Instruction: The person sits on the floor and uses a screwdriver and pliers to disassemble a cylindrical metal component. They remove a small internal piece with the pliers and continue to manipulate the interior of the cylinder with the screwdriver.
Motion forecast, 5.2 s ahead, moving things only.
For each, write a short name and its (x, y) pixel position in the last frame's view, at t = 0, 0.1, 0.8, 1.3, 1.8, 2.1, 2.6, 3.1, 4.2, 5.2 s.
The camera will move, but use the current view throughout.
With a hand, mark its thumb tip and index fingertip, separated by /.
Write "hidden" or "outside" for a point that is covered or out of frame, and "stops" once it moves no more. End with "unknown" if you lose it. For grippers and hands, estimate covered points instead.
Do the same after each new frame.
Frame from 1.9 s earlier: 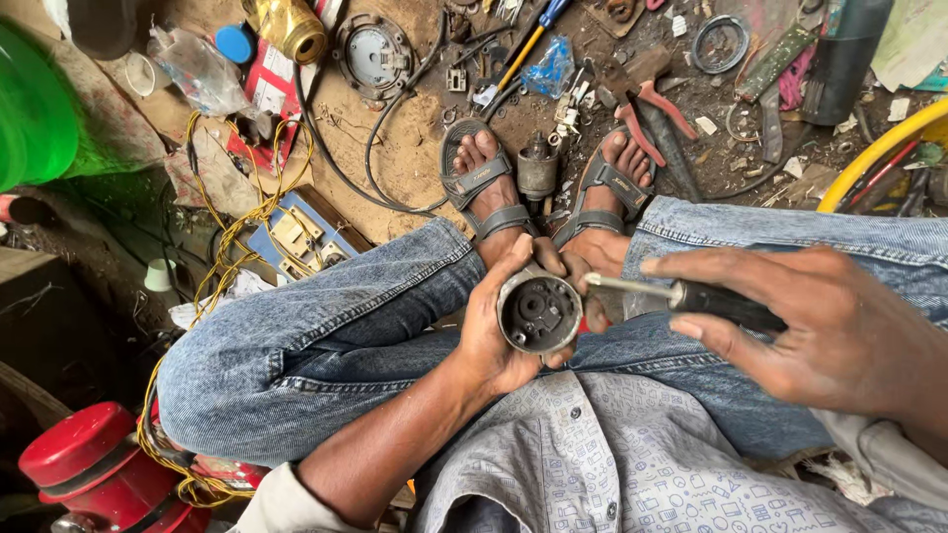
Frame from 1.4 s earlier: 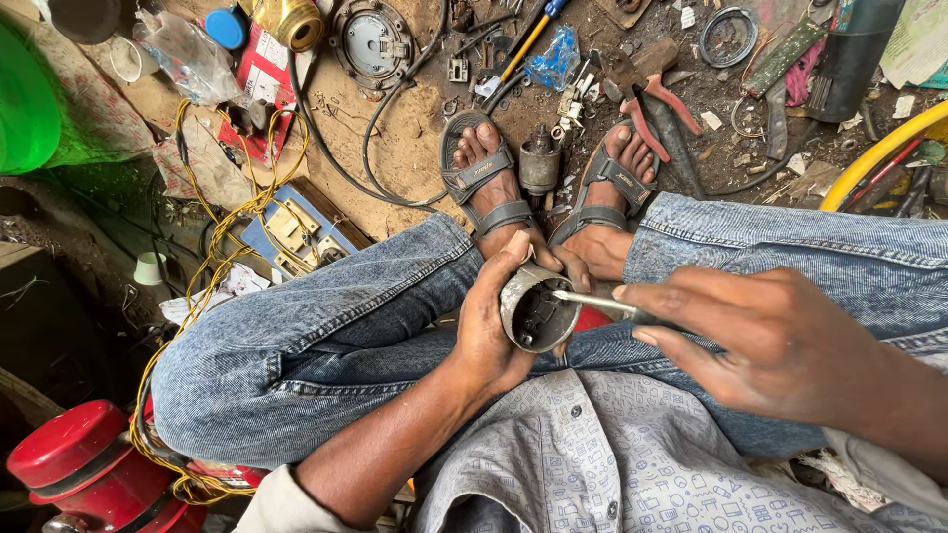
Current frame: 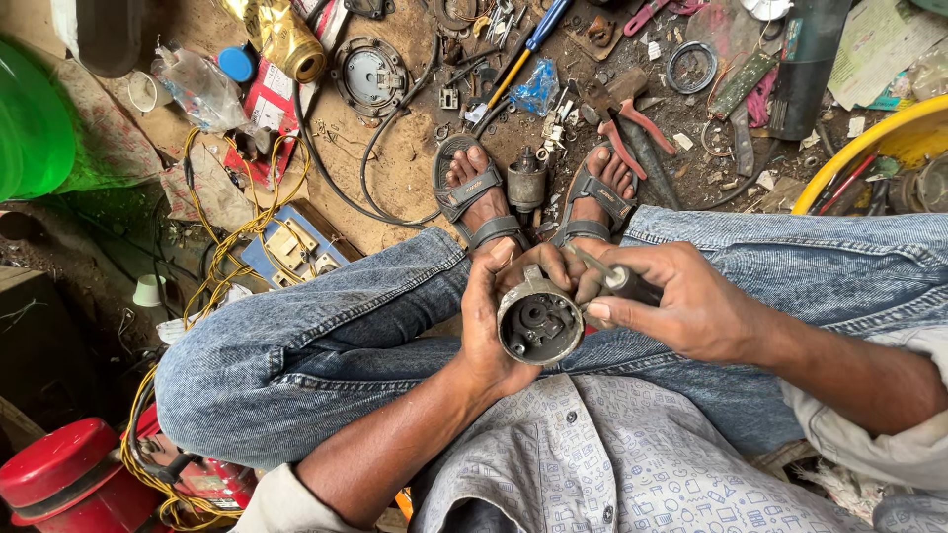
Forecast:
cylindrical metal housing: (539, 324) (541, 322) (537, 299) (537, 303) (524, 303) (517, 306) (529, 309) (535, 324) (527, 308) (547, 328)
black-handled screwdriver: (618, 277) (614, 271) (577, 319) (564, 343) (644, 309) (628, 271) (615, 267) (633, 270) (609, 256) (618, 277)
left hand: (500, 244)/(558, 281) (500, 245)/(557, 282) (492, 247)/(547, 269) (486, 251)/(540, 270) (458, 244)/(531, 269) (458, 235)/(533, 268) (485, 241)/(545, 276) (490, 252)/(550, 280) (481, 245)/(536, 269) (535, 263)/(573, 295)
right hand: (598, 312)/(581, 295) (593, 308)/(581, 302) (579, 323)/(566, 300) (560, 355)/(555, 323) (589, 331)/(582, 289) (582, 294)/(578, 264) (575, 295)/(571, 279) (591, 298)/(581, 295) (580, 283)/(565, 284) (592, 326)/(588, 306)

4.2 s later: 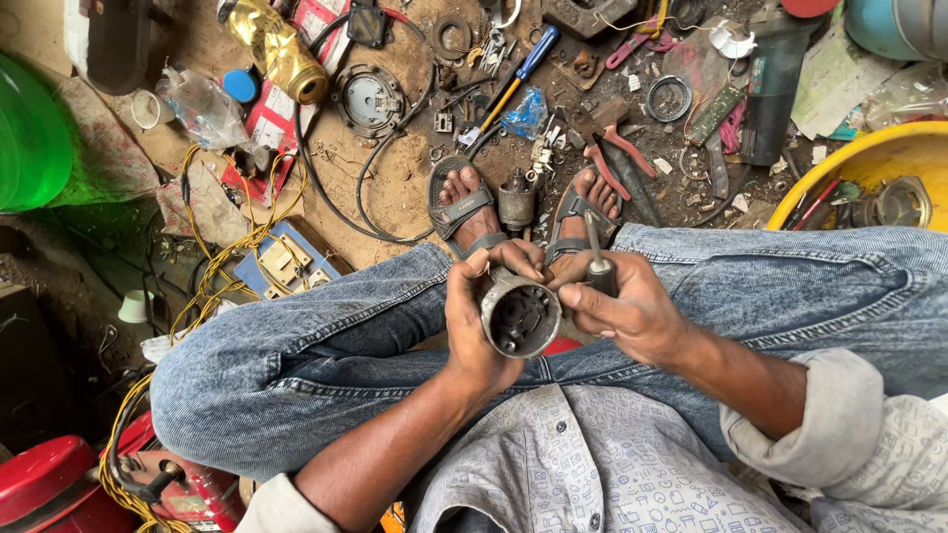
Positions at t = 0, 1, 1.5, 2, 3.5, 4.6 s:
cylindrical metal housing: (520, 315) (538, 338) (525, 315) (507, 295) (512, 312) (524, 313)
black-handled screwdriver: (598, 268) (610, 290) (611, 275) (589, 290) (645, 269) (647, 258)
left hand: (477, 254)/(529, 278) (528, 276)/(563, 306) (496, 252)/(538, 285) (472, 245)/(502, 261) (540, 256)/(534, 247) (560, 291)/(567, 256)
right hand: (570, 293)/(557, 295) (582, 336)/(578, 317) (585, 319)/(582, 281) (586, 308)/(559, 276) (603, 287)/(596, 263) (605, 261)/(595, 251)

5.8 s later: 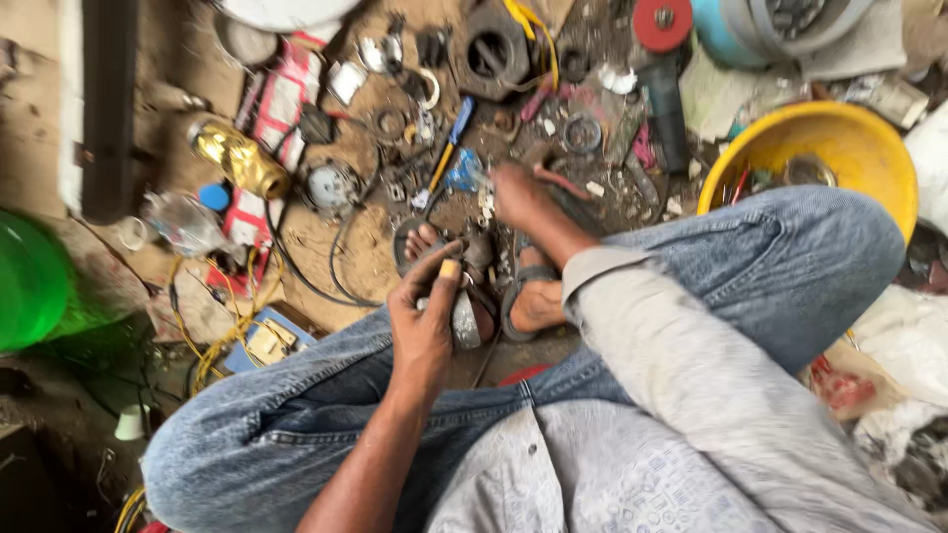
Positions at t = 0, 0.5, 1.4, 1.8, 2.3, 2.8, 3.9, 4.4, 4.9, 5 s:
cylindrical metal housing: (468, 318) (454, 326) (442, 339) (449, 347) (443, 356) (459, 356) (443, 337) (460, 391) stops
red-handled pliers: (560, 181) (535, 192) (498, 247) (510, 260) (510, 267) (511, 274) (499, 286) (515, 290) (506, 287) (506, 287)
small dark internal piece: (456, 255) (463, 265) (441, 273) (452, 282) (455, 293) (458, 295) (434, 281) (462, 321) stops
left hand: (454, 270)/(460, 250) (463, 278)/(460, 252) (440, 292)/(447, 247) (448, 299)/(456, 257) (452, 307)/(465, 270) (457, 305)/(476, 272) (439, 292)/(452, 306) (449, 291)/(450, 353) (449, 284)/(458, 340) (453, 290)/(468, 337)
right hand: (497, 183)/(494, 157) (530, 211)/(538, 177) (539, 265)/(513, 234) (536, 284)/(522, 251) (532, 297)/(515, 250) (534, 289)/(517, 248) (515, 331)/(526, 326) (539, 294)/(551, 262) (525, 296)/(505, 250) (528, 298)/(505, 247)

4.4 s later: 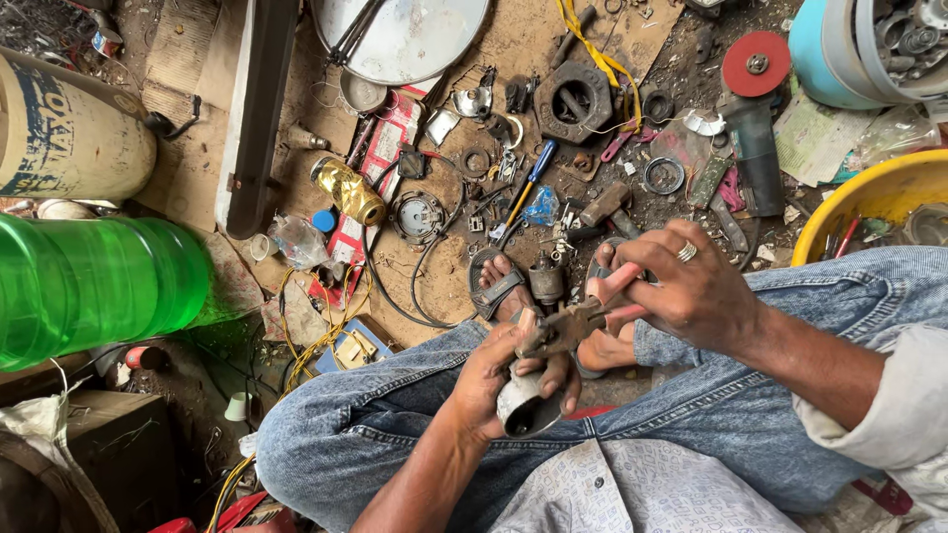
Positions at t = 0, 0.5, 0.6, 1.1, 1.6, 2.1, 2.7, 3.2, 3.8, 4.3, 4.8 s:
cylindrical metal housing: (527, 406) (526, 402) (526, 402) (535, 390) (541, 367) (531, 357) (530, 356) (523, 350) (514, 350) (525, 366) (516, 352)
red-handled pliers: (587, 314) (579, 310) (579, 311) (566, 312) (574, 317) (574, 313) (571, 318) (571, 317) (570, 315) (575, 332) (569, 323)
small dark internal piece: (533, 339) (529, 334) (530, 335) (513, 314) (507, 302) (517, 306) (510, 308) (513, 307) (516, 307) (515, 320) (518, 310)
left hand: (523, 310)/(520, 369) (523, 304)/(529, 358) (527, 310)/(538, 356) (511, 308)/(519, 353) (512, 309)/(540, 339) (522, 316)/(530, 313) (503, 320)/(536, 305) (506, 317)/(524, 316) (515, 314)/(512, 302) (512, 324)/(545, 317) (512, 325)/(518, 315)
right hand: (612, 321)/(625, 290) (597, 322)/(579, 275) (600, 325)/(579, 273) (589, 341)/(590, 315) (584, 356)/(589, 345) (582, 348)/(604, 339) (581, 364)/(586, 365) (585, 365)/(582, 362) (579, 361)/(581, 347) (601, 363)/(600, 383) (578, 372)/(576, 351)

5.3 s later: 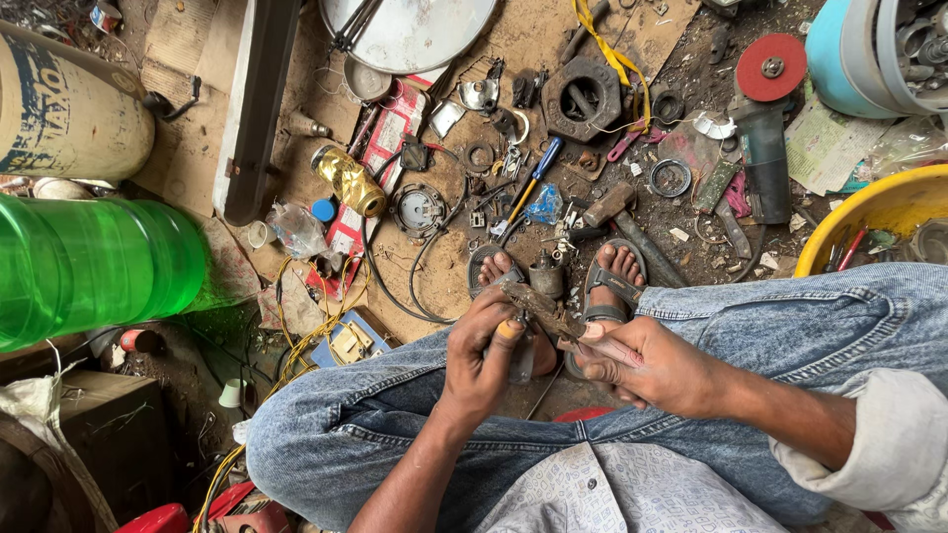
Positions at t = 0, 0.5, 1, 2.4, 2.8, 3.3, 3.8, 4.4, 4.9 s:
cylindrical metal housing: (521, 360) (501, 371) (374, 328) (528, 358) (482, 345) (472, 339) (474, 326) (473, 336) (470, 315)
black-handled screwdriver: (584, 234) (584, 234) (584, 234) (584, 234) (584, 234) (584, 234) hidden hidden (569, 203)
red-handled pliers: (579, 333) (575, 342) (623, 283) (618, 224) (606, 275) (584, 265) (617, 216) (631, 217) (642, 219)
left hand: (517, 323)/(522, 323) (504, 329)/(510, 322) (349, 268)/(350, 265) (473, 295)/(530, 296) (416, 291)/(476, 289) (420, 278)/(471, 289) (412, 284)/(465, 279) (416, 287)/(472, 272) (406, 287)/(461, 264)
right hand: (581, 370)/(584, 374) (611, 381)/(587, 392) (636, 334)/(606, 347) (600, 261)/(606, 221) (617, 322)/(599, 284) (605, 316)/(591, 285) (644, 255)/(636, 216) (638, 207)/(636, 182) (575, 218)/(579, 201)

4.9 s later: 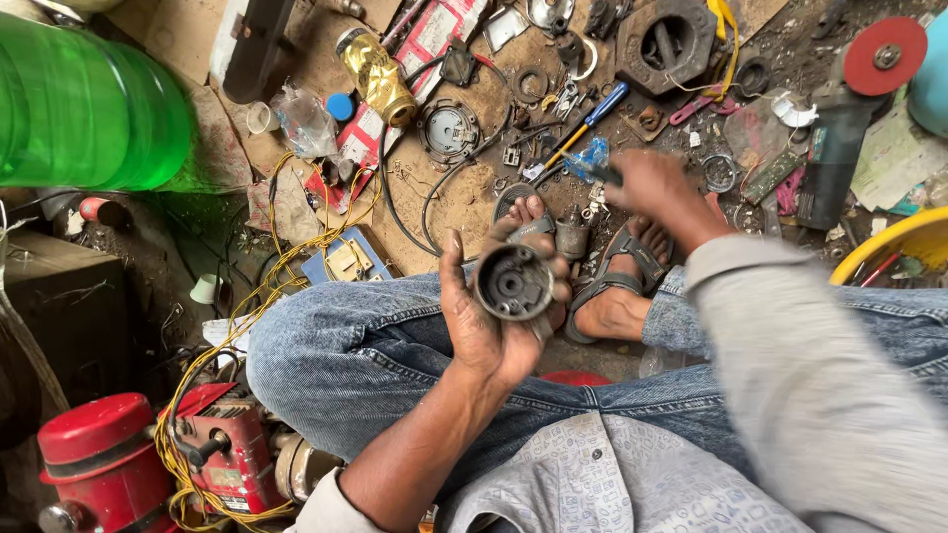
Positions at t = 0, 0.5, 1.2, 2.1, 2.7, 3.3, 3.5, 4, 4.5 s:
cylindrical metal housing: (514, 281) (527, 276) (596, 287) (555, 321) (561, 342) (563, 324) (564, 326) (570, 322) (577, 325)
black-handled screwdriver: (603, 173) (683, 263) (661, 315) (638, 324) (621, 342) (640, 341) (640, 336) (642, 316) (642, 308)
left hand: (449, 238)/(513, 223) (436, 244)/(532, 223) (495, 264)/(586, 231) (506, 252)/(558, 286) (543, 256)/(579, 298) (537, 257)/(582, 279) (534, 263)/(582, 287) (533, 261)/(575, 255) (548, 266)/(577, 256)
right hand: (608, 190)/(615, 173) (661, 299)/(656, 253) (620, 339)/(615, 322) (667, 347)/(629, 323) (646, 378)/(621, 340) (676, 384)/(655, 347) (671, 375)/(657, 341) (669, 356)/(658, 318) (666, 344)/(655, 314)

